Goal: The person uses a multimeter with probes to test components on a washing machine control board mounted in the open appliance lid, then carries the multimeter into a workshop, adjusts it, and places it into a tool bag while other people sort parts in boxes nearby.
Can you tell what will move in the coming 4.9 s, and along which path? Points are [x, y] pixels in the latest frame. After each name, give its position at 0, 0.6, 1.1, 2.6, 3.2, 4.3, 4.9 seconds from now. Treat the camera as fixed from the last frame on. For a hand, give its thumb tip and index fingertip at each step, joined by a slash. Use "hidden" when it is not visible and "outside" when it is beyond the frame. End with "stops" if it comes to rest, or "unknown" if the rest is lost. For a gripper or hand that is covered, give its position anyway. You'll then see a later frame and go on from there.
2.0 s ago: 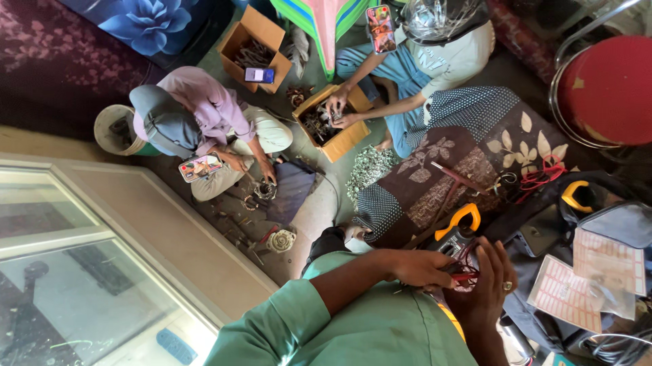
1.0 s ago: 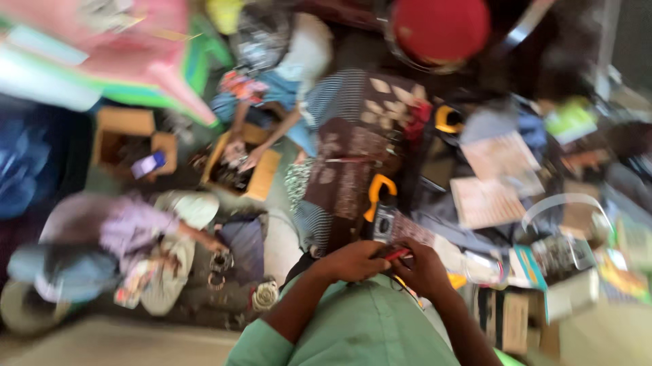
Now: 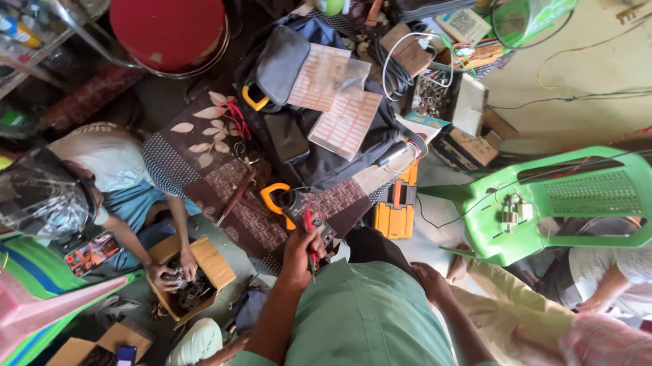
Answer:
red and black test probe leads: [311, 236] [304, 220] [294, 235] [296, 184] [309, 205] [310, 251] [320, 200]
black zippered meter pouch: [433, 6] [433, 6] [433, 6] [433, 6] [433, 6] outside [430, 74]
left hand: [316, 225]/[319, 207] [303, 208]/[298, 196] [284, 221]/[284, 216] [308, 179]/[310, 180] [309, 192]/[298, 181] [310, 235]/[299, 232] [330, 189]/[325, 188]
right hand: [400, 262]/[398, 251] [409, 247]/[404, 236] [392, 199]/[386, 192] [421, 227]/[419, 219] [433, 200]/[426, 198] outside [478, 48]/[461, 31]

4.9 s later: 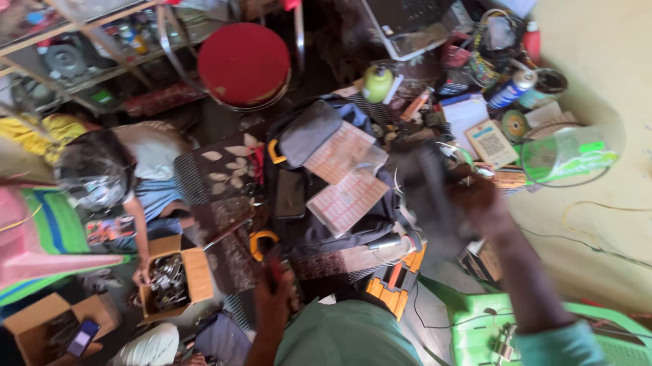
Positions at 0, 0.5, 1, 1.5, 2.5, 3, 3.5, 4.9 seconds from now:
black clamp multimeter with orange jaws: [269, 254] [269, 254] [269, 254] [269, 254] [269, 254] [269, 254] [269, 254] [247, 273]
red and black test probe leads: [275, 277] [274, 270] [274, 268] [273, 267] hidden hidden hidden [303, 269]
black zippered meter pouch: [428, 191] [294, 265] [278, 284] [278, 289] [283, 298] [288, 294] [292, 289] [313, 276]
left hand: [288, 270]/[286, 267] [289, 273]/[289, 250] [279, 291]/[280, 261] [290, 283]/[271, 239] [305, 279]/[280, 265] [290, 287]/[285, 261] [297, 291]/[286, 258] [245, 280]/[236, 265]
right hand: [457, 196]/[448, 174] [296, 258]/[300, 239] [282, 266]/[277, 255] [293, 267]/[283, 259] [305, 273]/[293, 259] [311, 274]/[298, 261] [325, 265]/[312, 253] [339, 259]/[332, 246]

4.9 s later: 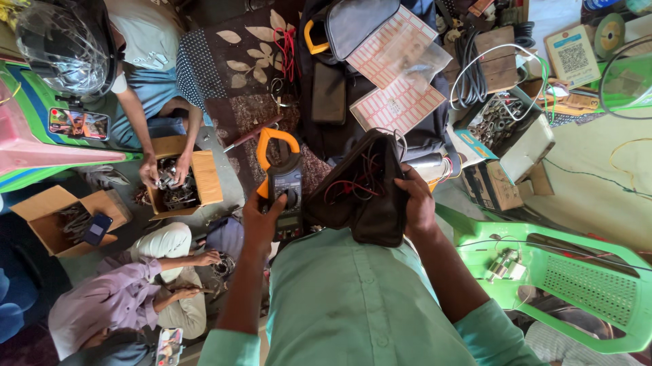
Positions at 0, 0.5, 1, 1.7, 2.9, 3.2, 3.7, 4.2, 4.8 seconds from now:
black clamp multimeter with orange jaws: [283, 181] [328, 191] [299, 190] [288, 193] [295, 203] [296, 203] [287, 269] [326, 307] [315, 314]
red and black test probe leads: [357, 183] [364, 179] [375, 161] [387, 145] [389, 152] stops
black zippered meter pouch: [367, 191] [375, 193] [386, 164] [397, 125] [402, 133] stops
red 9-volt battery: hidden hidden hidden [297, 235] [339, 227] [353, 234] [375, 246] [383, 264] [373, 275]
left hand: [290, 188]/[278, 172] [319, 197]/[319, 177] [272, 189]/[301, 179] [266, 214]/[305, 170] [318, 237]/[296, 174] [320, 236]/[296, 174] [289, 262]/[301, 225] [268, 258]/[311, 285] [343, 287]/[354, 272]
right hand: [397, 176]/[390, 160] [394, 178]/[385, 160] [419, 146]/[415, 136] [380, 153]/[389, 129] [347, 235]/[340, 209] [358, 237]/[343, 216] [371, 258]/[372, 237] [374, 283]/[370, 262] [366, 289]/[366, 268]

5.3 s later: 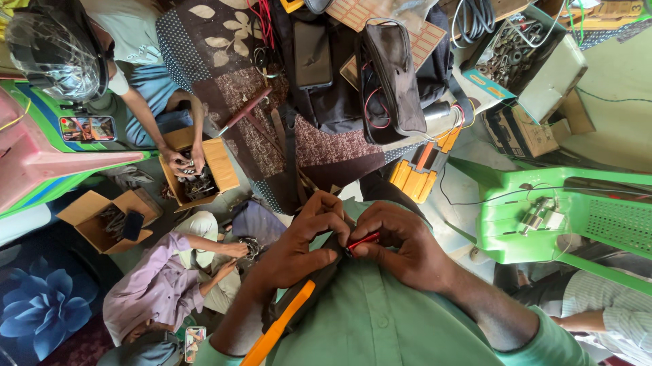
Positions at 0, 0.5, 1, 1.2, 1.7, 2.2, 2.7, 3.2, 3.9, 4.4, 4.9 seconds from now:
black clamp multimeter with orange jaws: [302, 293] [303, 295] [303, 294] [301, 293] [295, 285] [295, 282] [290, 286] [287, 281] [291, 285] [291, 287] [284, 275]
red 9-volt battery: [363, 241] [359, 251] [357, 250] [358, 244] [361, 231] [350, 242] [358, 233] [355, 229] [352, 226] [363, 231] [368, 221]
left hand: [332, 260]/[341, 243] [332, 260]/[332, 257] [327, 261]/[330, 257] [327, 259]/[328, 258] [320, 245]/[333, 240] [318, 244]/[328, 239] [338, 251]/[328, 217] [335, 247]/[348, 206] [338, 241]/[347, 213] [339, 241]/[348, 220] [308, 213]/[332, 207]
right hand: [360, 250]/[354, 240] [353, 262]/[354, 252] [351, 262]/[352, 253] [352, 257]/[354, 249] [360, 240]/[353, 230] [356, 239]/[345, 233] [355, 242]/[350, 222] [349, 237]/[345, 222] [350, 238]/[341, 223] [357, 244]/[348, 230] [358, 234]/[346, 216]

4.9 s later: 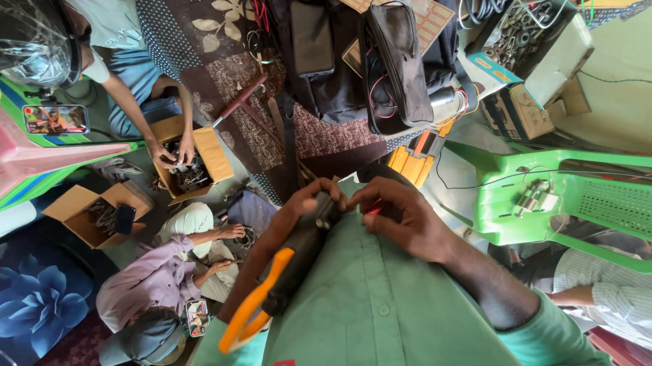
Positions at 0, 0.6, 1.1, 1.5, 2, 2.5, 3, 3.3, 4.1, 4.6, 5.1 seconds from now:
black clamp multimeter with orange jaws: [288, 266] [288, 262] [304, 259] [304, 255] [299, 250] [302, 252] [306, 242] [324, 230] [333, 142] [388, 112] [403, 78]
black zippered meter pouch: [396, 68] [396, 68] [396, 68] [396, 68] [396, 68] [396, 68] [396, 68] [396, 68] [396, 68] [414, 65] [421, 63]
red 9-volt battery: [373, 210] [367, 217] [362, 222] [370, 221] [379, 220] [389, 219] hidden hidden hidden hidden hidden
left hand: [312, 204]/[335, 197] [290, 176]/[324, 180] [305, 177]/[337, 175] [306, 174]/[335, 173] [297, 170]/[328, 167] [297, 175]/[327, 169] [293, 165]/[318, 161] [294, 161]/[315, 162] [339, 182]/[332, 161] [387, 139]/[382, 133] [416, 102]/[400, 92]
right hand: [363, 224]/[351, 206] [335, 232]/[319, 217] [342, 222]/[350, 216] [347, 223]/[344, 214] [353, 227]/[334, 209] [368, 218]/[359, 187] [366, 227]/[356, 180] [361, 230]/[343, 176] [376, 168]/[396, 127] [436, 103]/[432, 101] [436, 125]/[435, 121]

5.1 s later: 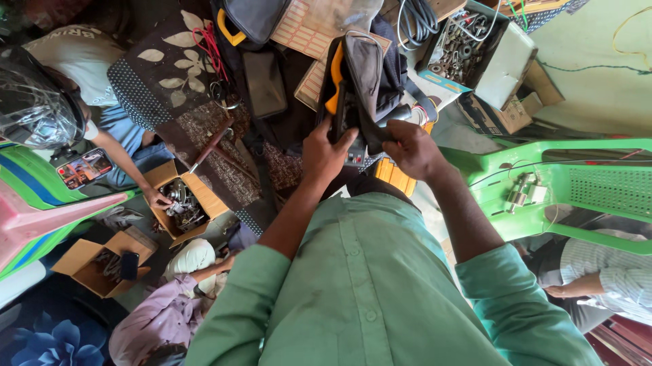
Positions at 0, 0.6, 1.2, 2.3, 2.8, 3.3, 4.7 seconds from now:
black clamp multimeter with orange jaws: [342, 107] [350, 101] [348, 94] [333, 78] stops
black zippered meter pouch: [359, 89] [369, 87] [369, 85] [364, 79] [352, 89] [343, 83] [354, 90]
left hand: [361, 126]/[347, 117] [358, 119]/[349, 107] [357, 127]/[331, 94] [352, 149]/[336, 145] [346, 148]/[334, 151] [351, 165]/[352, 140] [345, 154]/[347, 148]
right hand: [383, 144]/[382, 140] [377, 151]/[372, 138] [371, 150]/[377, 128] [323, 126]/[313, 117] [346, 155]/[336, 115] [342, 140]/[345, 115] [367, 141]/[362, 131]

